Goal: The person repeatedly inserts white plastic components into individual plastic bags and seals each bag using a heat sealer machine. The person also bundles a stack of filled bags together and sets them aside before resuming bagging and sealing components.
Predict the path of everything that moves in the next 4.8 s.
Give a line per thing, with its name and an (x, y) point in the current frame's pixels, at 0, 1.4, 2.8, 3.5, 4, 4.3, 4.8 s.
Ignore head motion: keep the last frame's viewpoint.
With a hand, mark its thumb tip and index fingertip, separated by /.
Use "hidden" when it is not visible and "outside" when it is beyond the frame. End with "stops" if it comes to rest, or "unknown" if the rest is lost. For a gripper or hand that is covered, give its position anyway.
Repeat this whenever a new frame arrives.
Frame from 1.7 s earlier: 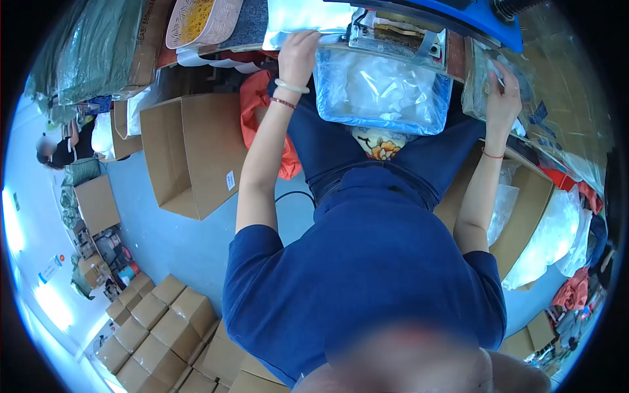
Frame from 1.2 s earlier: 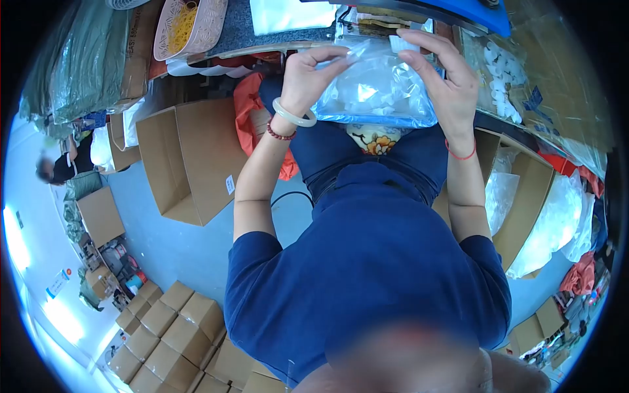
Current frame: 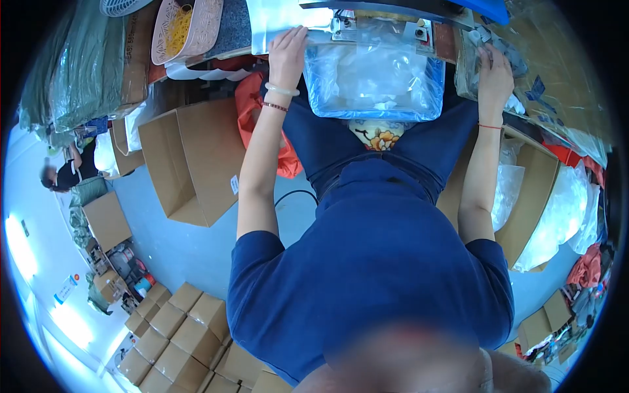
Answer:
clear plastic pouch: (290, 28) (366, 72) (395, 50) (379, 43) hidden hidden hidden
clear plastic pouch: hidden hidden hidden (307, 38) (366, 75) (382, 53) (381, 50)
white plastic spout: (485, 47) (398, 50) hidden hidden hidden hidden hidden
white plastic spout: hidden hidden hidden (441, 52) (393, 56) (386, 15) hidden
left hand: (310, 43)/(308, 29) (357, 65)/(356, 55) (379, 38)/(387, 39) (309, 45)/(305, 39) (365, 74)/(369, 73) (372, 37)/(383, 39) (319, 41)/(313, 19)
right hand: (483, 50)/(487, 43) (398, 58)/(399, 39) (473, 36)/(472, 26) (439, 61)/(441, 46) (397, 56)/(393, 41) (477, 45)/(479, 37) (474, 47)/(487, 44)

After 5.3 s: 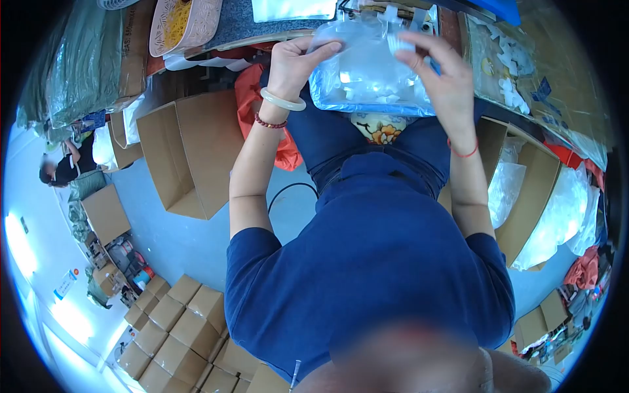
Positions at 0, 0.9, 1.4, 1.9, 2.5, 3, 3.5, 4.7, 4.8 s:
clear plastic pouch: (354, 54) (370, 64) (387, 60) (386, 41) (386, 41) hidden hidden hidden hidden
clear plastic pouch: hidden hidden hidden hidden (297, 18) (288, 15) (364, 56) (391, 60) (391, 47)
white plastic spout: (401, 43) (404, 37) (400, 27) (397, 23) (392, 18) hidden hidden hidden hidden
white plastic spout: hidden hidden hidden hidden (488, 48) (413, 59) (407, 53) (403, 29) (393, 11)
left hand: (337, 49)/(337, 41) (355, 57)/(353, 49) (382, 61)/(390, 64) (331, 10)/(331, 9) (312, 30)/(312, 22) (295, 23)/(295, 14) (349, 49)/(344, 42) (385, 55)/(393, 56) (381, 35)/(392, 37)
right hand: (401, 58)/(402, 38) (404, 51)/(407, 30) (429, 35)/(430, 22) (482, 39)/(486, 31) (480, 54)/(489, 34) (409, 64)/(410, 50) (407, 65)/(408, 47) (425, 35)/(423, 24) (449, 36)/(447, 26)

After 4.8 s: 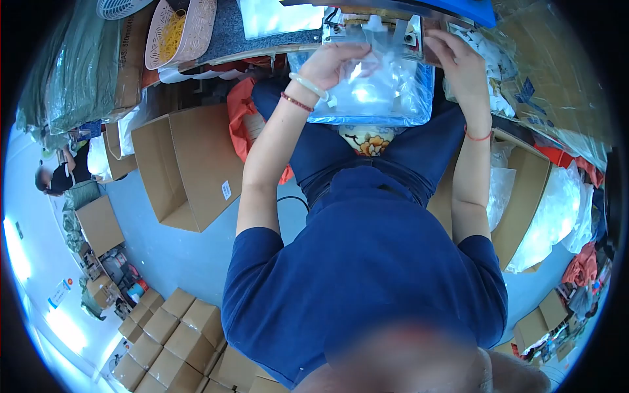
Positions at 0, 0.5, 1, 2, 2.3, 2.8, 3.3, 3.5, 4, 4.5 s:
clear plastic pouch: hidden (278, 21) (281, 38) (355, 84) (372, 59) (369, 54) (369, 54) hidden hidden hidden
clear plastic pouch: hidden hidden hidden hidden hidden hidden (277, 41) (274, 47) (281, 43) (352, 83)
white plastic spout: hidden hidden (434, 58) (380, 63) (375, 23) (374, 24) (373, 25) hidden hidden hidden
white plastic spout: hidden hidden hidden hidden hidden hidden (467, 49) (392, 73) (375, 83) (380, 61)
left hand: (364, 48)/(375, 49) (296, 17)/(290, 14) (293, 48)/(293, 45) (355, 83)/(359, 80) (361, 49)/(372, 50) (306, 39)/(298, 19) (288, 46)/(289, 41) (286, 49)/(285, 44) (290, 51)/(288, 42) (350, 81)/(352, 75)
right hand: (429, 45)/(427, 35) (459, 46)/(457, 33) (435, 64)/(437, 51) (384, 66)/(381, 50) (446, 40)/(450, 26) (464, 48)/(462, 37) (462, 54)/(463, 41) (389, 81)/(391, 67) (372, 92)/(372, 77) (385, 68)/(381, 48)

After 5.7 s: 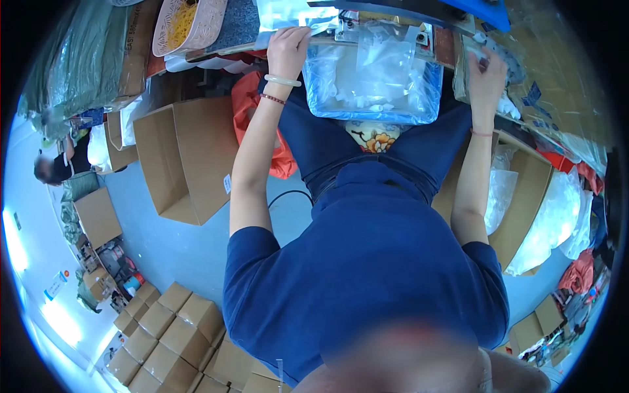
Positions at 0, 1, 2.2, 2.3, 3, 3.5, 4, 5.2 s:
clear plastic pouch: (297, 25) (358, 64) (386, 50) (383, 51) (383, 51) hidden hidden hidden
clear plastic pouch: hidden hidden hidden hidden (295, 20) (293, 29) (296, 43) (295, 31)
white plastic spout: (479, 53) (402, 53) hidden hidden (387, 20) hidden hidden hidden
white plastic spout: hidden hidden hidden hidden hidden hidden (482, 57) (394, 81)
left hand: (307, 33)/(309, 28) (345, 59)/(344, 50) (373, 40)/(381, 39) (335, 17)/(338, 23) (324, 39)/(315, 16) (305, 36)/(308, 29) (322, 45)/(325, 35) (302, 41)/(306, 32)
right hand: (473, 53)/(485, 46) (398, 64)/(397, 44) (468, 43)/(468, 31) (470, 43)/(469, 33) (470, 47)/(463, 27) (470, 46)/(472, 38) (476, 64)/(479, 56) (391, 86)/(392, 73)

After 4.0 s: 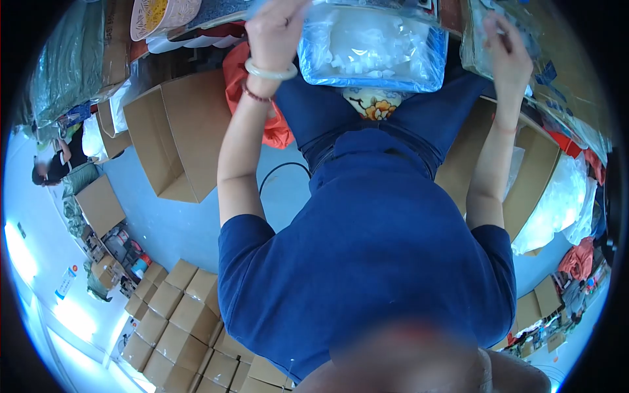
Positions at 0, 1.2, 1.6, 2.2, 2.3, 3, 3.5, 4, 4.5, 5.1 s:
clear plastic pouch: (280, 8) outside (339, 16) (379, 38) (385, 22) (381, 13) hidden hidden hidden hidden
clear plastic pouch: hidden hidden hidden hidden hidden outside outside outside (364, 38) (392, 16)
white plastic spout: (494, 26) (394, 45) (392, 39) (396, 1) outside hidden hidden hidden hidden hidden
white plastic spout: hidden hidden hidden hidden hidden (496, 17) (399, 28) (402, 46) (396, 14) hidden
left hand: (308, 7)/outside (289, 6)/outside (324, 17)/(316, 10) (378, 37)/(387, 39) (379, 14)/(388, 16) (311, 6)/outside (302, 5)/outside (308, 6)/outside (361, 35)/(362, 31) outside/(387, 1)
right hand: (488, 32)/(491, 24) (390, 51)/(391, 36) (394, 48)/(395, 32) (423, 7)/outside (468, 9)/outside (492, 17)/(501, 10) (399, 35)/(401, 18) (400, 56)/(402, 40) (399, 21)/(397, 1) (485, 42)/(484, 36)

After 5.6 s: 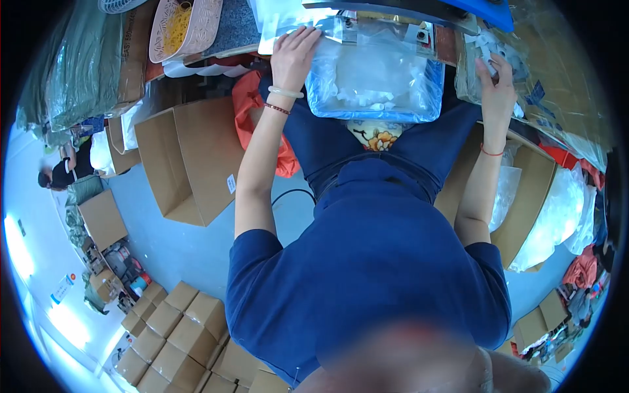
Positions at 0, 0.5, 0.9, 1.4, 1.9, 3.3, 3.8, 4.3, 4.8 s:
clear plastic pouch: (298, 29) (355, 61) (374, 86) (391, 53) (383, 48) hidden hidden hidden hidden
clear plastic pouch: hidden hidden hidden hidden (299, 23) (385, 52) (382, 49) hidden hidden
clear plastic pouch: hidden hidden hidden hidden hidden hidden (292, 28) (326, 32) (292, 35)
white plastic spout: (488, 65) (398, 45) (397, 65) hidden hidden hidden hidden hidden hidden
white plastic spout: hidden hidden hidden hidden hidden hidden (485, 40) (461, 59) (408, 80)
left hand: (316, 44)/(318, 32) (342, 58)/(337, 50) (375, 82)/(379, 84) (379, 34)/(388, 37) (324, 39)/(322, 21) (375, 37)/(385, 38) (316, 44)/(315, 30) (317, 41)/(318, 33) (303, 40)/(300, 31)
right hand: (479, 61)/(488, 56) (395, 60)/(396, 41) (398, 72)/(395, 56) (479, 65)/(478, 54) (485, 59)/(488, 48) (472, 39)/(474, 30) (479, 54)/(478, 41) (463, 69)/(464, 54) (408, 86)/(406, 73)

